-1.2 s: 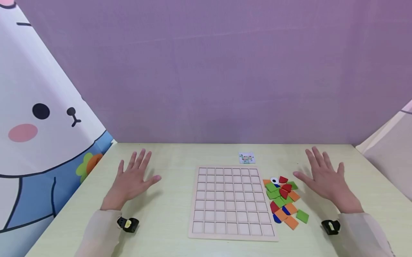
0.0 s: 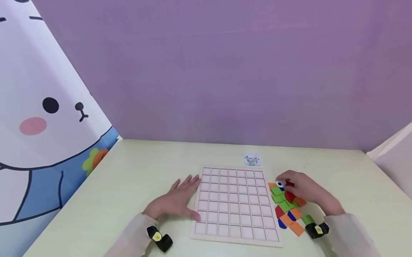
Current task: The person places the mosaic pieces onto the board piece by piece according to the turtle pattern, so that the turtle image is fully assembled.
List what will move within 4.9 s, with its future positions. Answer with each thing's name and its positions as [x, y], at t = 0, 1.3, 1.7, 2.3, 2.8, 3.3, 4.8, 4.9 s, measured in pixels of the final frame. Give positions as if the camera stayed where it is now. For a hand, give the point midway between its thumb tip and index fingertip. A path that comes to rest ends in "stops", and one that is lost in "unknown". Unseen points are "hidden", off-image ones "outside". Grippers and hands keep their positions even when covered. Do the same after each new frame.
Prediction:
white round eye piece: [280, 183] [281, 183] [275, 183] [254, 178] [239, 178] [225, 176] [206, 177] [205, 176]
right hand: [278, 185] [278, 184] [273, 181] [253, 177] [239, 176] [224, 175] [204, 175] [204, 175]

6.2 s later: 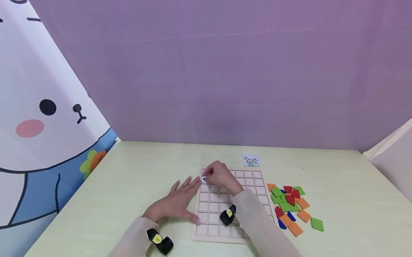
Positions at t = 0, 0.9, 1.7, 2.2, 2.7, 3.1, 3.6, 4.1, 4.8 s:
green square tile: [277, 192] [277, 192] [277, 192] [277, 192] [277, 192] [277, 192] [276, 191] [274, 190] [257, 185]
right hand: [203, 179] [206, 179] [244, 178] [264, 180] [273, 184] [272, 188] [273, 194] [272, 191] [255, 183]

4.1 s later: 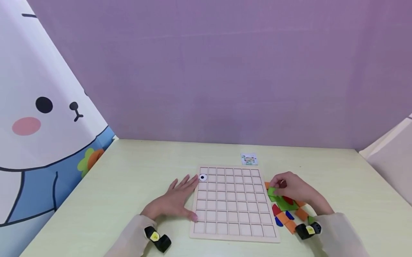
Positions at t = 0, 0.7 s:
green square tile: [272, 191] [254, 185]
right hand: [269, 192] [252, 183]

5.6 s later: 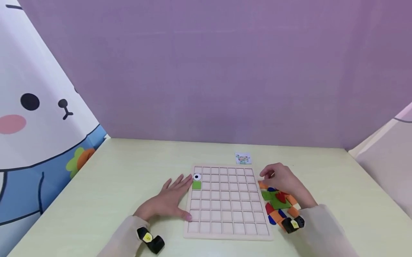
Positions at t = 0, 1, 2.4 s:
red quarter-circle tile: [285, 190] [285, 190] [279, 180]
right hand: [260, 181] [284, 191] [277, 183]

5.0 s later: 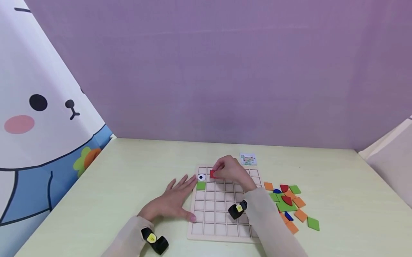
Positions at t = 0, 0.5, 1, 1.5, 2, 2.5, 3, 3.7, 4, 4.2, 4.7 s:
right hand: [211, 174] [209, 175] [209, 177] [209, 177] [215, 179] [228, 180] [250, 183] [269, 193] [271, 196] stops

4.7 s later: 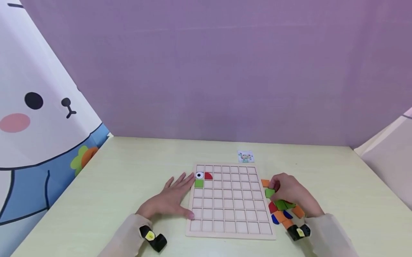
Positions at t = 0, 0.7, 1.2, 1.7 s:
green square tile: [270, 193] [268, 191] [268, 191] [260, 186]
right hand: [269, 196] [269, 192] [268, 191] [258, 184]

